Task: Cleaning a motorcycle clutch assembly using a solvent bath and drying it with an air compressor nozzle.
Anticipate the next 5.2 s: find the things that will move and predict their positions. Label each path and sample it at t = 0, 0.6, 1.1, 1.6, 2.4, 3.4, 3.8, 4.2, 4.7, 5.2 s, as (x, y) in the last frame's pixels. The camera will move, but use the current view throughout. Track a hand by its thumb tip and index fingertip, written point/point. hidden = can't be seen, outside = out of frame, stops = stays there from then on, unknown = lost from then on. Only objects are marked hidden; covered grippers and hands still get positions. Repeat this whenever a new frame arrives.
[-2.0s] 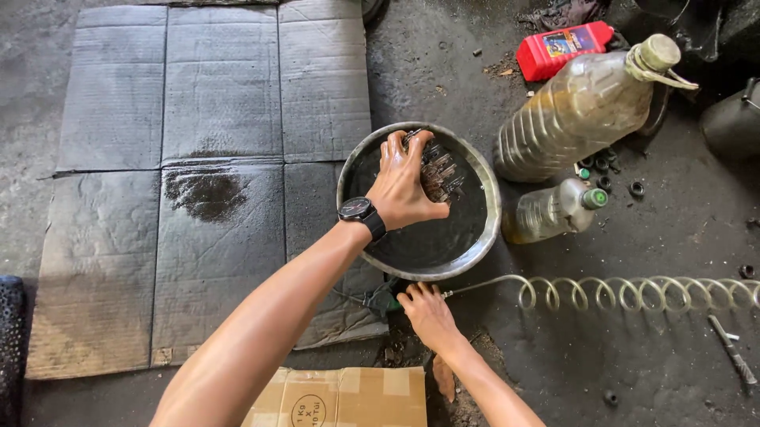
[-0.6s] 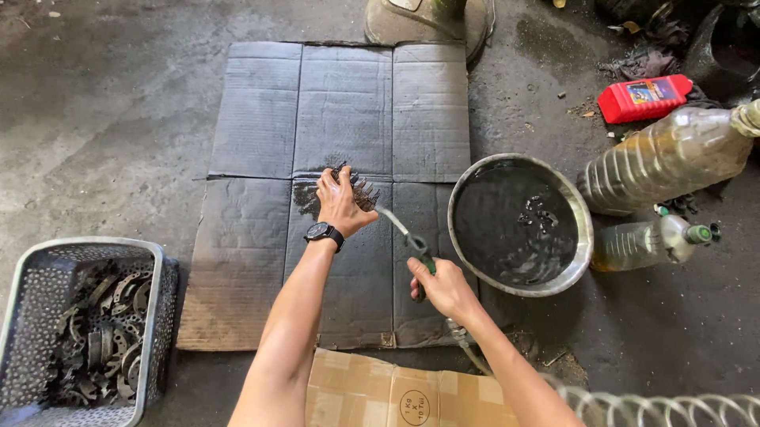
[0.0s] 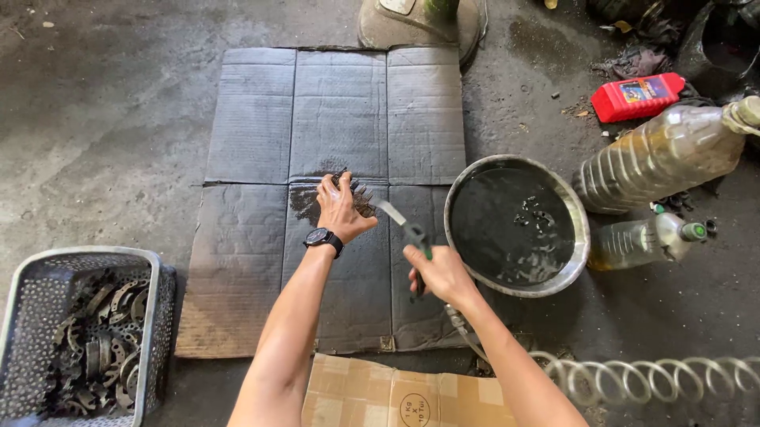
stack of metal clutch shoes: (354, 196) (358, 198) (365, 199) (365, 198) (340, 180) (336, 191) (343, 189) (347, 195) (340, 191) (330, 214)
green air blow gun with coiled hose: (418, 240) (408, 238) (405, 225) (399, 216) (412, 235) (399, 245) (399, 252) (390, 231) (406, 254) (401, 235)
left hand: (372, 220)/(347, 172) (374, 224)/(351, 174) (378, 228)/(343, 170) (382, 227)/(346, 170) (358, 191)/(321, 172) (342, 164)/(341, 177) (350, 157)/(352, 175) (353, 163)/(358, 182) (345, 160)/(349, 177) (342, 202)/(341, 200)
right hand: (407, 249)/(415, 272) (399, 245)/(406, 268) (397, 229)/(399, 252) (390, 221)/(393, 242) (402, 249)/(417, 265) (390, 254)/(409, 260) (393, 264)/(419, 271) (378, 235)/(403, 242) (397, 264)/(420, 272) (394, 245)/(415, 248)

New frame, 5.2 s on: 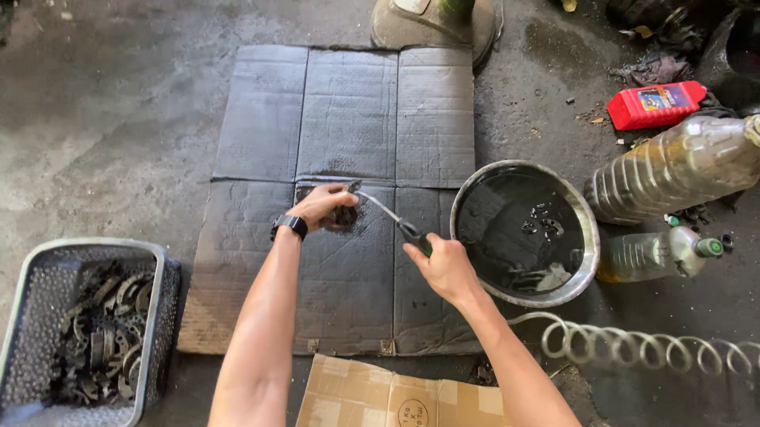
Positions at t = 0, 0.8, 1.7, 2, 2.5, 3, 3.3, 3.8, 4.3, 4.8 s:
stack of metal clutch shoes: (342, 212) (345, 205) (341, 188) (347, 181) (365, 198) (344, 184) (336, 181) (33, 225) hidden hidden
green air blow gun with coiled hose: (414, 236) (412, 237) (414, 248) (434, 239) (426, 208) (432, 238) (417, 248) (413, 286) (380, 314) (485, 311)
left hand: (355, 200)/(354, 199) (348, 191)/(347, 194) (331, 172)/(343, 182) (360, 200)/(326, 160) (375, 227)/(355, 163) (365, 195)/(347, 175) (329, 158)/(339, 171) (67, 242)/(2, 206) (262, 237)/(248, 206) (434, 271)/(436, 242)
right hand: (406, 246)/(428, 250) (403, 248)/(423, 257) (401, 257)/(423, 267) (424, 250)/(421, 266) (411, 219)/(423, 243) (417, 254)/(432, 273) (406, 259)/(420, 274) (425, 298)/(433, 286) (394, 319)/(395, 298) (484, 261)/(483, 257)

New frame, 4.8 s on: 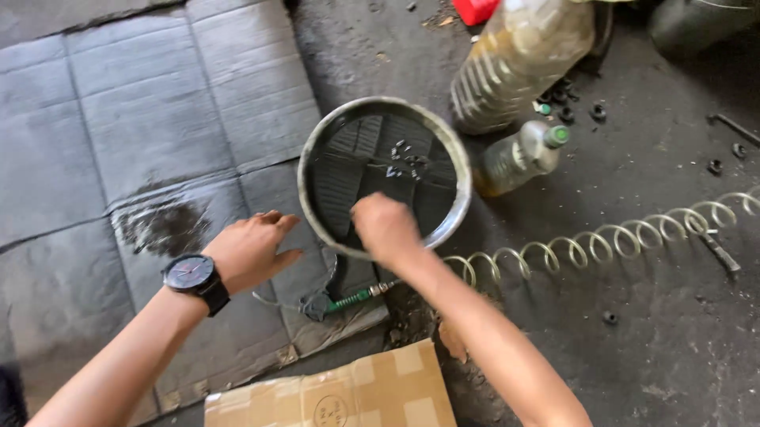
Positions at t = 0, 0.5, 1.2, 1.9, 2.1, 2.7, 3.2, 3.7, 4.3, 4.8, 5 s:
stack of metal clutch shoes: hidden hidden (350, 195) (363, 191) (362, 192) (364, 198) (376, 195) (355, 196) (363, 195) (356, 196) (362, 189)
left hand: (298, 255)/(294, 221) (378, 204)/(371, 188) (353, 190)/(356, 187) (370, 186)/(370, 183) (370, 190)/(371, 185) (367, 186)/(373, 187) (353, 168)/(391, 179) (363, 193)/(366, 186) (374, 191)/(376, 183) (329, 171)/(364, 178) (319, 173)/(370, 180)
right hand: (358, 219)/(357, 215) (430, 165)/(430, 152) (389, 170)/(396, 173) (413, 170)/(414, 168) (412, 178)/(421, 159) (427, 159)/(425, 147) (382, 169)/(379, 150) (418, 184)/(416, 171) (410, 187)/(412, 169) (396, 193)/(401, 179) (364, 206)/(367, 190)

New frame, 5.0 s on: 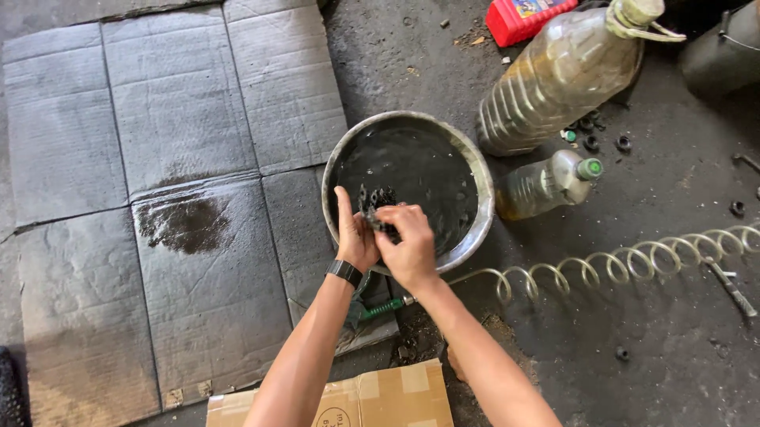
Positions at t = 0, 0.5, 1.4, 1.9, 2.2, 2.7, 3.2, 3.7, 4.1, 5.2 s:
stack of metal clutch shoes: (379, 210) (376, 211) (374, 212) (378, 216) (386, 213) (389, 206) (378, 213) (375, 216) (377, 217) (398, 215)
left hand: (336, 189)/(387, 200) (380, 211)/(389, 194) (379, 207)/(385, 194) (383, 218)/(395, 199) (387, 213)/(390, 201) (341, 186)/(394, 193) (358, 193)/(383, 187) (361, 194)/(382, 191) (362, 193)/(383, 190) (371, 194)/(392, 197)
right hand: (380, 229)/(385, 214) (424, 191)/(434, 167) (453, 181)/(454, 184) (430, 201)/(430, 194) (408, 187)/(411, 171) (375, 222)/(400, 197) (422, 199)/(435, 176) (440, 199)/(434, 184) (434, 191)/(447, 188) (436, 189)/(427, 177)

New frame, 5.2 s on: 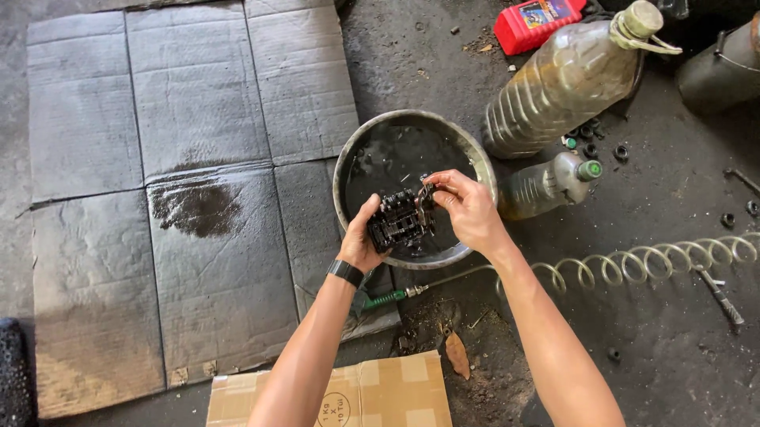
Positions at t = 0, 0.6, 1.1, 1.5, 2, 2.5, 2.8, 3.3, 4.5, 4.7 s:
stack of metal clutch shoes: (399, 219) (392, 219) (383, 205) (386, 203) (387, 202) (388, 207) (393, 207) (397, 206) (405, 208) (408, 201)
left hand: (373, 198)/(393, 202) (368, 197)/(392, 197) (352, 182)/(387, 183) (337, 176)/(379, 170) (339, 174)/(388, 172) (341, 178)/(387, 173) (345, 177)/(399, 176) (345, 181)/(389, 178) (406, 181)/(409, 186) (416, 189)/(407, 181)
right hand: (436, 195)/(428, 183) (408, 202)/(417, 193) (370, 225)/(405, 187) (410, 193)/(416, 171) (415, 188)/(421, 183) (470, 173)/(461, 168) (445, 185)/(445, 170) (425, 191)/(424, 172) (403, 213)/(407, 181) (417, 205)/(409, 181)

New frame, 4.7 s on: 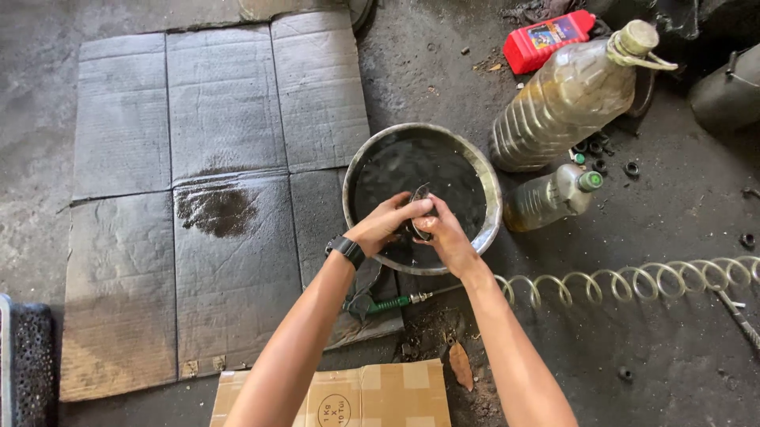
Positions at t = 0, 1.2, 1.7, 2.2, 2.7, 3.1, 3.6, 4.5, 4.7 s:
green air blow gun with coiled hose: (363, 306) (363, 306) (363, 306) (363, 306) (363, 306) (363, 306) (363, 306) (374, 240) (339, 243)
stack of metal clutch shoes: (417, 215) (409, 204) (415, 195) (438, 175) (438, 173) (434, 166) (415, 165) (249, 186) (253, 187)
left hand: (424, 203)/(418, 196) (410, 185)/(414, 183) (432, 212)/(403, 167) (456, 215)/(438, 149) (454, 213)/(438, 146) (452, 194)/(423, 144) (440, 182)/(402, 144) (275, 208)/(240, 165) (282, 209)/(244, 167)
right hand: (424, 219)/(420, 196) (409, 218)/(417, 191) (459, 218)/(466, 215) (456, 226)/(460, 224) (443, 244)/(454, 220) (432, 246)/(449, 214) (414, 255)/(415, 252) (365, 261)/(362, 264) (329, 265)/(343, 272)

